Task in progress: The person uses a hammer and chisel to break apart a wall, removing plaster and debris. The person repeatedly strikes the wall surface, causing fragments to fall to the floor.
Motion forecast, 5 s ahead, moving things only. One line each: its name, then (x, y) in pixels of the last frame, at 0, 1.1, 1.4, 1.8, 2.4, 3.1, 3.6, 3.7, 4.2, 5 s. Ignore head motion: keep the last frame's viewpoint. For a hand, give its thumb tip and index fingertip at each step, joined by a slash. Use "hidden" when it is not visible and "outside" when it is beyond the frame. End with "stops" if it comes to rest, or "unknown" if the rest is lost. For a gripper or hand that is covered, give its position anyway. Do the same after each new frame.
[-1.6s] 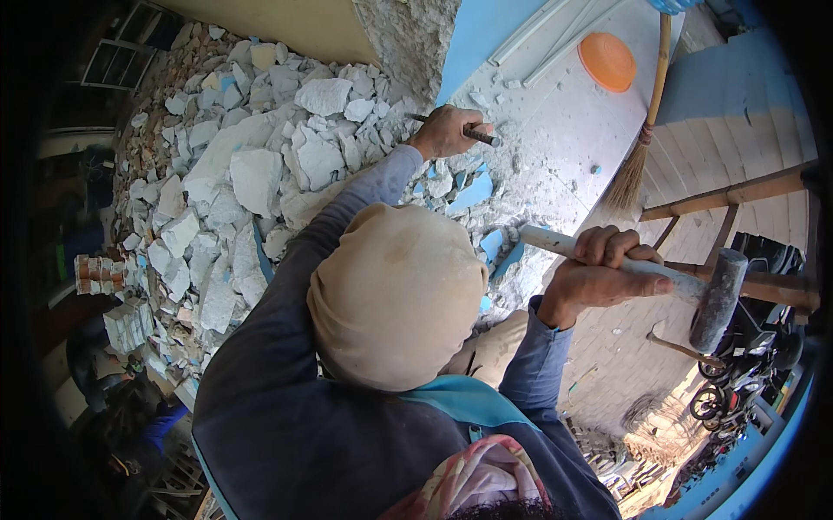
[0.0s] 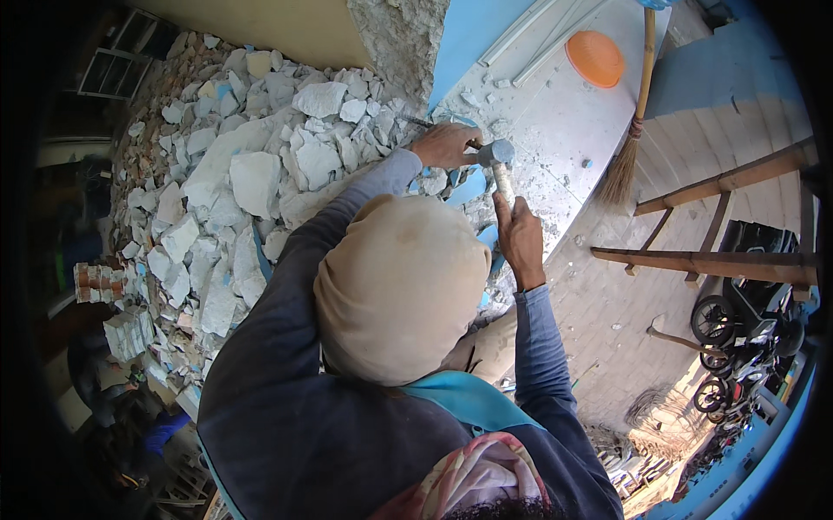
steel club hammer with white handle: (501, 179) (542, 295) (540, 296) (545, 297) (590, 276) (537, 225) (532, 230) (558, 246) (505, 234) (599, 288)
dark steel rod chisel: (445, 134) (478, 171) (487, 152) (477, 157) (477, 161) (472, 163) (469, 164) (469, 165) (443, 147) (482, 155)
left hand: (481, 158)/(469, 148) (512, 181)/(485, 180) (521, 179)/(496, 164) (503, 176)/(489, 167) (495, 173)/(490, 167) (489, 175)/(492, 167) (485, 176)/(491, 169) (484, 177)/(489, 170) (470, 154)/(455, 156) (507, 170)/(503, 165)
right hand: (498, 202)/(512, 219) (538, 296)/(526, 317) (534, 299)/(523, 315) (539, 299)/(527, 316) (598, 269)/(578, 269) (539, 225)/(526, 240) (538, 231)/(525, 245) (563, 247)/(548, 257) (506, 234)/(493, 250) (604, 286)/(587, 291)

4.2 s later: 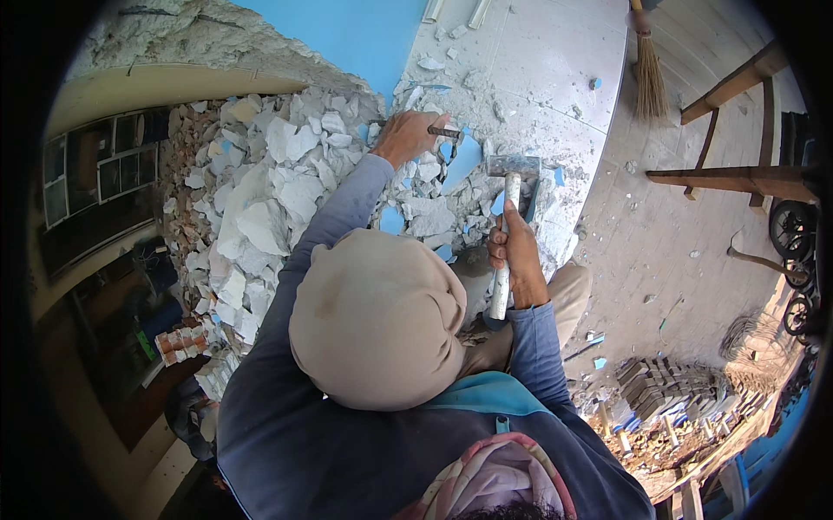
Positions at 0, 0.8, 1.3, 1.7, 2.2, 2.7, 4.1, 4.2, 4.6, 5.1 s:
steel club hammer with white handle: (512, 201) (641, 241) (608, 202) (550, 179) (541, 194) (545, 197) (552, 245) (528, 248) (504, 244) (551, 218)
dark steel rod chisel: (419, 127) (465, 118) (465, 116) (461, 122) (457, 126) (455, 129) (403, 145) (400, 141) (399, 139) (444, 126)
left hand: (450, 123)/(438, 130) (499, 125)/(494, 120) (496, 115)/(489, 114) (494, 123)/(489, 118) (495, 124)/(478, 129) (489, 126)/(471, 131) (433, 135)/(411, 137) (430, 132)/(410, 135) (424, 121)/(412, 127) (489, 126)/(465, 128)
right hand: (512, 202)/(504, 224) (647, 237)/(627, 248) (612, 202)/(588, 221) (549, 185)/(537, 210) (539, 199)/(524, 224) (547, 200)/(530, 225) (523, 268)/(512, 264) (483, 257)/(491, 248) (447, 249)/(457, 230) (542, 227)/(530, 250)

